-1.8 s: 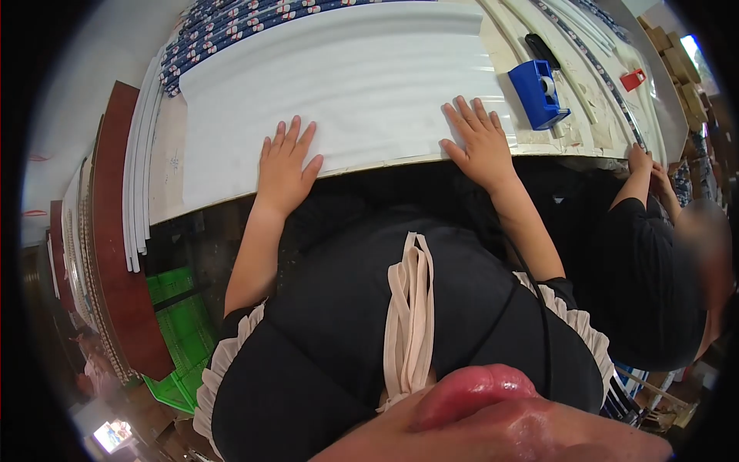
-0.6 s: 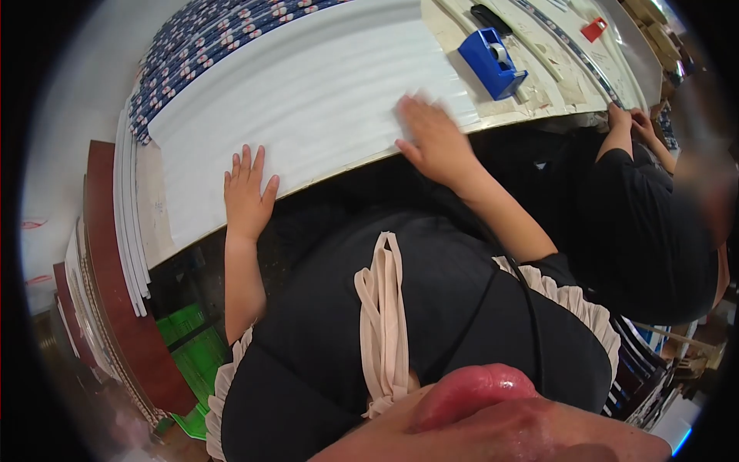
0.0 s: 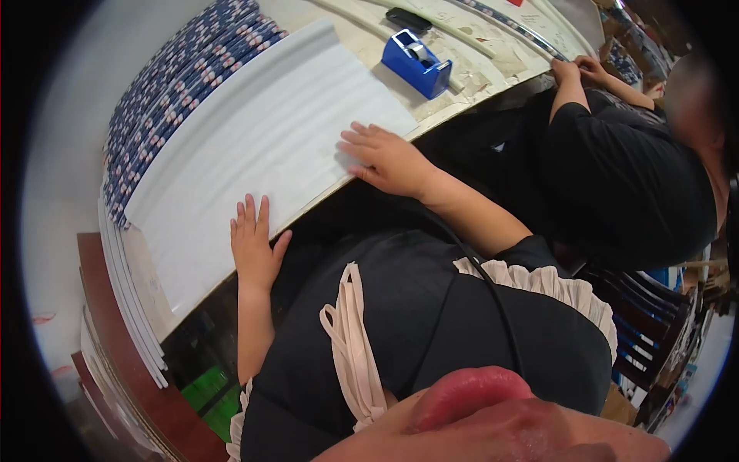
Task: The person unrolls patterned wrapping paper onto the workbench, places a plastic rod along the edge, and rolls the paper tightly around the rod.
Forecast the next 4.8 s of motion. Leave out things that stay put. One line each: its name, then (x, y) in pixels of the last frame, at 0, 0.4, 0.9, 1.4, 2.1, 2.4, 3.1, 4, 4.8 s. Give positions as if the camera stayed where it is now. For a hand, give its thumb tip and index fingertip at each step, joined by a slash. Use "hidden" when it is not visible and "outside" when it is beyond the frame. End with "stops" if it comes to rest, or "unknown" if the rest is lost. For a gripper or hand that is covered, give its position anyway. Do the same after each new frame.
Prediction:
long cream plastic rod: (367, 25) (367, 25) (371, 17) (386, 16) (317, 56) (291, 191) (284, 201) (287, 203) (305, 202)
left hand: (287, 231)/(265, 197) (290, 228)/(272, 199) (291, 226)/(272, 198) (291, 226)/(272, 198) (286, 226)/(265, 203) (280, 231)/(244, 221) (268, 217)/(261, 206) (288, 227)/(263, 196) (245, 252)/(233, 234)
right hand: (359, 166)/(353, 135) (477, 90)/(489, 70) (458, 93)/(459, 77) (460, 75)/(457, 77) (428, 115)/(456, 114) (387, 158)/(409, 138) (372, 143)/(370, 122) (374, 158)/(368, 128) (387, 153)/(382, 131)

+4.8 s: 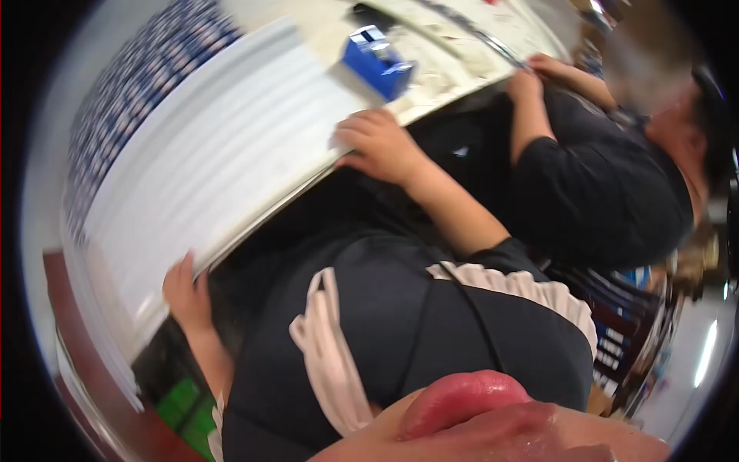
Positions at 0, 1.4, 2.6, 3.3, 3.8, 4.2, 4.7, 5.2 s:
snowman-patterned wrapping paper sheet with white back: (219, 167) (204, 181) (196, 180) (199, 177) (199, 173) (199, 165) stops
long cream plastic rod: (260, 215) (232, 229) hidden hidden hidden hidden hidden hidden
left hand: (202, 270)/(189, 252) (152, 334)/(134, 327) (176, 270)/(177, 257) (190, 264)/(177, 259) (188, 268)/(173, 259) (184, 272)/(170, 267) stops
right hand: (345, 161)/(340, 137) (358, 140)/(362, 117) (300, 154)/(307, 146) (310, 160)/(310, 139) (315, 151)/(314, 135) (323, 145)/(329, 128) stops

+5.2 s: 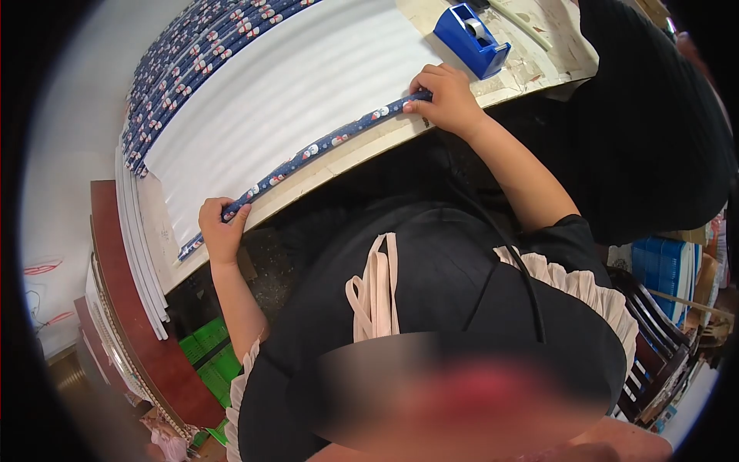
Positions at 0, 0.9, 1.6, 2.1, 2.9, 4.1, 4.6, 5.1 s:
snowman-patterned wrapping paper sheet with white back: (279, 106) (291, 101) (263, 132) (273, 118) (271, 106) (251, 145) (243, 137) (240, 134)
left hand: (248, 205)/(233, 205) (252, 199)/(238, 201) (289, 180)/(279, 171) (296, 172)/(286, 163) (298, 169)/(287, 163) (304, 168)/(291, 163) stops
right hand: (407, 107)/(419, 93) (395, 112)/(404, 100) (397, 113)/(393, 103) (393, 118)/(394, 102) (412, 105)/(417, 95) (397, 112)/(394, 100) (398, 110)/(394, 97) (392, 112)/(394, 99)

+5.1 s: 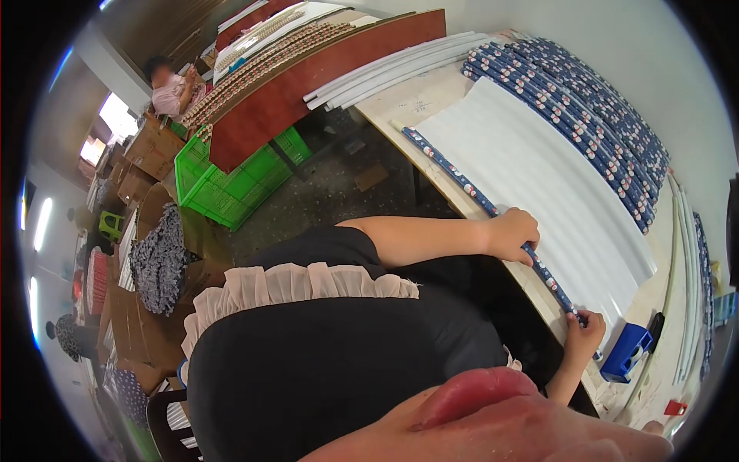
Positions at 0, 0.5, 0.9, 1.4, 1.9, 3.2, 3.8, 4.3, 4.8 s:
snowman-patterned wrapping paper sheet with white back: (543, 194) (542, 194) (553, 207) (570, 225) (581, 230) (586, 232) (582, 245) stops
left hand: (528, 265)/(531, 249) (532, 263)/(531, 250) (537, 260)/(535, 250) (534, 263)/(536, 249) (540, 260)/(543, 253) (498, 168)/(505, 160) (494, 211)/(496, 198) (495, 204)/(495, 192) (483, 205)/(485, 189)
right hand: (572, 317)/(581, 316) (576, 313)/(582, 313) (577, 308)/(582, 310) (571, 311)/(581, 313) (575, 309)/(578, 316) (595, 302)/(604, 297) (575, 325)/(585, 324) stops

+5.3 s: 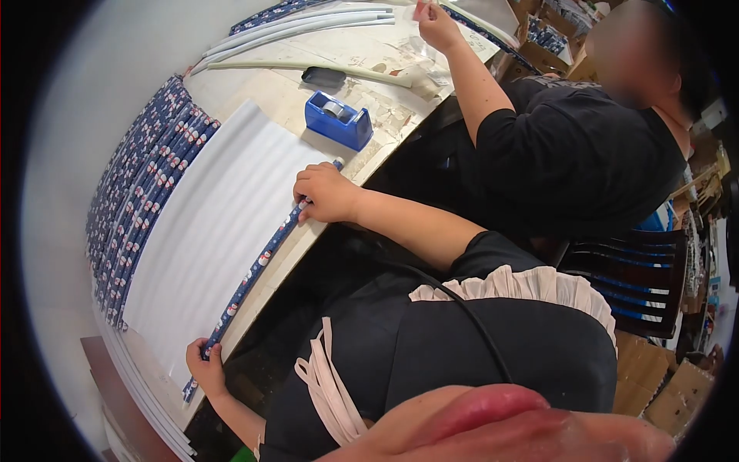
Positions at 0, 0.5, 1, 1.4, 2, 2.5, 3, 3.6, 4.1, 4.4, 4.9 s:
snowman-patterned wrapping paper sheet with white back: (219, 231) (218, 235) (218, 236) (218, 237) (214, 243) (215, 240) (215, 243) (214, 257) (210, 259) stops
left hand: (217, 344)/(206, 344) (219, 346)/(207, 344) (210, 365)/(199, 365) (207, 371)/(196, 367) (203, 379)/(190, 376) (201, 380)/(189, 377) (191, 376)/(189, 378) (179, 388)/(180, 396) (178, 389)/(179, 396) (178, 388)/(181, 394) (221, 335)/(209, 334)
right hand: (302, 221)/(304, 204) (302, 219)/(305, 204) (306, 220)/(306, 202) (313, 209)/(311, 194) (312, 207)/(310, 191) (310, 204)/(312, 192) (310, 201)/(311, 188) (313, 197)/(311, 185) stops

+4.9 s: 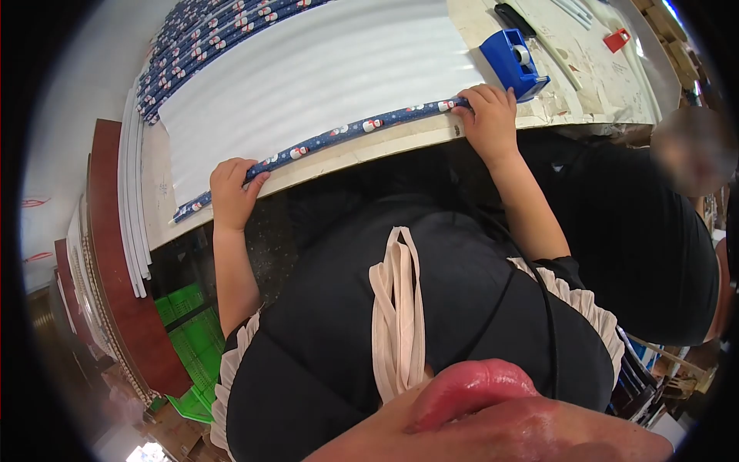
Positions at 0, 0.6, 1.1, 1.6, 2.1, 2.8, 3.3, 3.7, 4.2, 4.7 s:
snowman-patterned wrapping paper sheet with white back: (309, 87) (314, 89) (312, 89) (316, 86) (316, 85) (313, 87) (318, 85) (342, 71) (344, 74) (314, 95)
left hand: (266, 172)/(254, 164) (272, 173)/(258, 169) (279, 172)/(268, 162) (331, 151)/(319, 141) (327, 155)/(310, 142) (273, 177)/(256, 171) (261, 181)/(246, 174) (246, 188)/(236, 180) (238, 190)/(224, 186) (234, 194)/(221, 188)
right hand: (461, 106)/(465, 95) (423, 120)/(430, 109) (424, 116)/(430, 106) (402, 127)/(406, 115) (379, 137)/(387, 120) (381, 136)/(395, 120) (431, 122)/(445, 106) (442, 123)/(452, 107) (446, 117)/(453, 106) (451, 114)/(455, 103)

